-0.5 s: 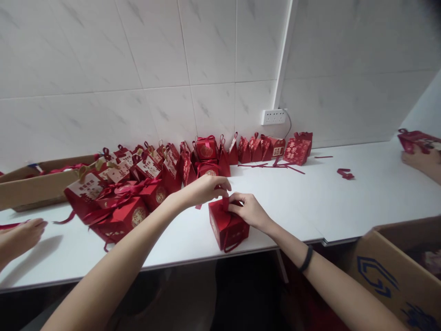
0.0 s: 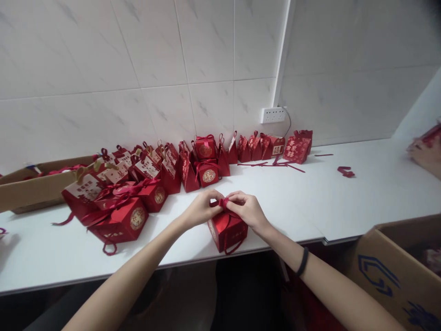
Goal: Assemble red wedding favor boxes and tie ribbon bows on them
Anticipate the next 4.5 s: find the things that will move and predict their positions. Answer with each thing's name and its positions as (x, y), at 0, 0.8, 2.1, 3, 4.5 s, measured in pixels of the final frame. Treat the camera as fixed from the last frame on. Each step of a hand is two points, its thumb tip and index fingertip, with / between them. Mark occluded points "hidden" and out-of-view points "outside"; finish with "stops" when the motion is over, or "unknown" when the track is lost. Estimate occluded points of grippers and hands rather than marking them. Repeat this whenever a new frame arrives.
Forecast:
left hand: (222, 206)/(225, 207) (227, 202)/(226, 214) (215, 213)/(214, 220) (218, 209)/(214, 223) (217, 211)/(213, 225)
right hand: (224, 203)/(224, 204) (231, 203)/(234, 208) (246, 209)/(248, 213) (243, 208)/(246, 210) (247, 210)/(243, 214)

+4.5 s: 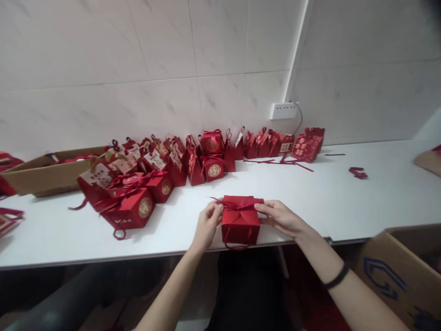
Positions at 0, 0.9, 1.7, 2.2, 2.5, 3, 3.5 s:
left hand: (223, 204)/(218, 217) (227, 197)/(225, 205) (240, 201)/(240, 190) (238, 195)/(244, 195) (243, 197)/(243, 201) (240, 195)/(235, 206) (211, 197)/(214, 204)
right hand: (252, 204)/(248, 208) (277, 197)/(271, 220) (251, 190)/(251, 193) (244, 198)/(244, 200) (241, 201)/(238, 199) (241, 205)/(238, 202) (270, 194)/(268, 205)

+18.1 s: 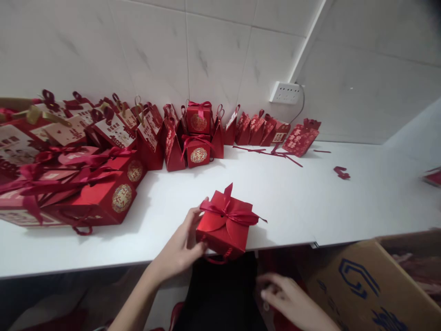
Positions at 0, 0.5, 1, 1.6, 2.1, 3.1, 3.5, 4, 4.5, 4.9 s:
red square favor box with ribbon bow: (225, 225) (231, 226) (230, 235) (234, 237) (234, 236) (234, 235) (233, 234) (234, 235) (235, 236) (236, 239)
left hand: (210, 238)/(209, 207) (246, 250)/(210, 207) (199, 209)/(202, 191) (236, 219)/(225, 199) (237, 220)/(224, 201) (210, 209)/(204, 227) (213, 208)/(206, 222) (210, 221)/(209, 214) (215, 212)/(211, 218) (217, 219)/(215, 220)
right hand: (262, 283)/(260, 280) (271, 229)/(255, 239) (244, 265)/(239, 278) (244, 276)/(236, 289) (245, 259)/(248, 287) (265, 215)/(266, 237) (257, 217)/(261, 235) stops

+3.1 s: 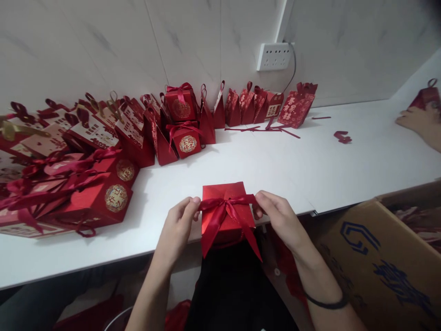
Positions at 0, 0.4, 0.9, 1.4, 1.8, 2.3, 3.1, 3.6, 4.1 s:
left hand: (199, 196)/(197, 213) (202, 194)/(199, 209) (200, 207)/(200, 200) (202, 197)/(200, 203) (203, 203)/(204, 205) (190, 192)/(187, 199) (202, 206)/(195, 227) (198, 204)/(195, 227) (183, 206)/(190, 219)
right hand: (255, 192)/(260, 213) (248, 195)/(254, 212) (248, 196)/(255, 214) (247, 196)/(254, 213) (246, 198)/(254, 215) (248, 197)/(256, 215) (248, 200)/(258, 219) (246, 210)/(248, 214) (251, 204)/(250, 203)

